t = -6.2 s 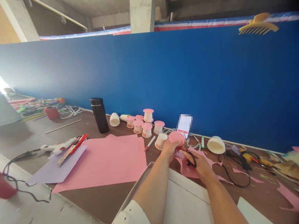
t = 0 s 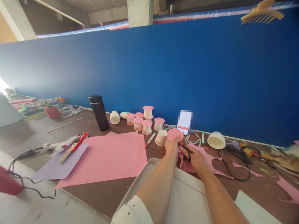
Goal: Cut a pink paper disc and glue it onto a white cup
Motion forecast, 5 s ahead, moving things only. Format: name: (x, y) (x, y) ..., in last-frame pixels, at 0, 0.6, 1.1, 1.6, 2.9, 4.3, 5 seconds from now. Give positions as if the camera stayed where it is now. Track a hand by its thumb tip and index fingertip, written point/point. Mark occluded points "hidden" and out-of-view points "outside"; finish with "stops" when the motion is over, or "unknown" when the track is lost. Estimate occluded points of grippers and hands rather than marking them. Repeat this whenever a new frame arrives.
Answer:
pink paper disc: hidden hidden (175, 134) (189, 138) (188, 143) (183, 142) (182, 141)
black-handled scissors: (185, 149) (185, 149) (190, 146) (203, 145) (202, 145) (196, 144) (194, 146)
right hand: (179, 148)/(179, 143) (179, 149)/(178, 144) (185, 144)/(184, 142) (195, 142)/(197, 139) (193, 143)/(193, 137) (187, 145)/(189, 139) (187, 145)/(187, 141)

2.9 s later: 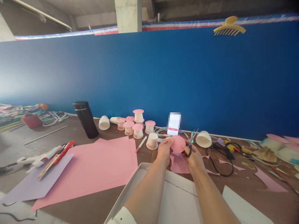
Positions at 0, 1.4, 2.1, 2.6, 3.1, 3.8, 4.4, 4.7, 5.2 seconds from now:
pink paper disc: (178, 144) (173, 143) (172, 143) (172, 143) (172, 143) (174, 145) (176, 142) (175, 143) (171, 138)
black-handled scissors: (191, 145) (185, 145) (183, 147) (181, 147) (180, 148) (182, 147) (185, 146) stops
left hand: (174, 138)/(174, 141) (172, 139)/(172, 139) (172, 140)/(170, 139) (170, 138)/(171, 138) (170, 138)/(170, 138) (171, 138)/(171, 137) (174, 139)/(173, 139) (172, 138)/(171, 139) (166, 134)/(166, 138)
right hand: (182, 144)/(182, 138) (177, 147)/(179, 140) (176, 146)/(177, 142) (174, 148)/(176, 148) (173, 148)/(174, 147) (175, 147)/(176, 144) (178, 145)/(180, 146) (176, 145)/(180, 147) (177, 145)/(180, 142)

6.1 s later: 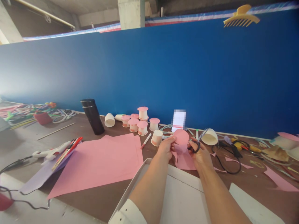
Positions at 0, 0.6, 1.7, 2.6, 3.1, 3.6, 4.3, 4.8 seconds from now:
pink paper disc: (181, 137) (182, 136) (181, 138) (176, 137) (173, 133) stops
black-handled scissors: (197, 142) (196, 143) (196, 142) (192, 143) (184, 145) stops
right hand: (188, 141)/(191, 138) (187, 141)/(190, 138) (187, 141)/(189, 138) (184, 142)/(186, 139) (180, 143)/(177, 141) (178, 144)/(177, 147) (178, 144)/(178, 149) (178, 145)/(178, 150)

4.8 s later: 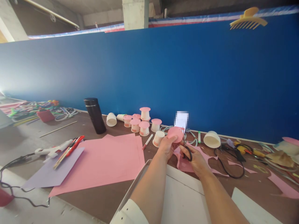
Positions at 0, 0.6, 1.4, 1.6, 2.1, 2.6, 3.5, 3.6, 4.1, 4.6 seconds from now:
right hand: (181, 146)/(180, 152) (180, 146)/(180, 153) (180, 146)/(179, 152) (180, 146)/(178, 149) (180, 146)/(177, 143) stops

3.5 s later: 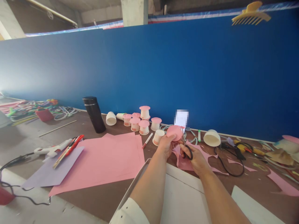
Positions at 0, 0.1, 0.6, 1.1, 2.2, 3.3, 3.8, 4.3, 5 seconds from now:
right hand: (181, 145)/(177, 143) (181, 145)/(177, 143) (181, 145)/(177, 144) (181, 145)/(177, 143) (179, 146)/(177, 143) (179, 145)/(176, 142) (179, 145)/(176, 142) (178, 145)/(178, 150) (178, 146)/(179, 150)

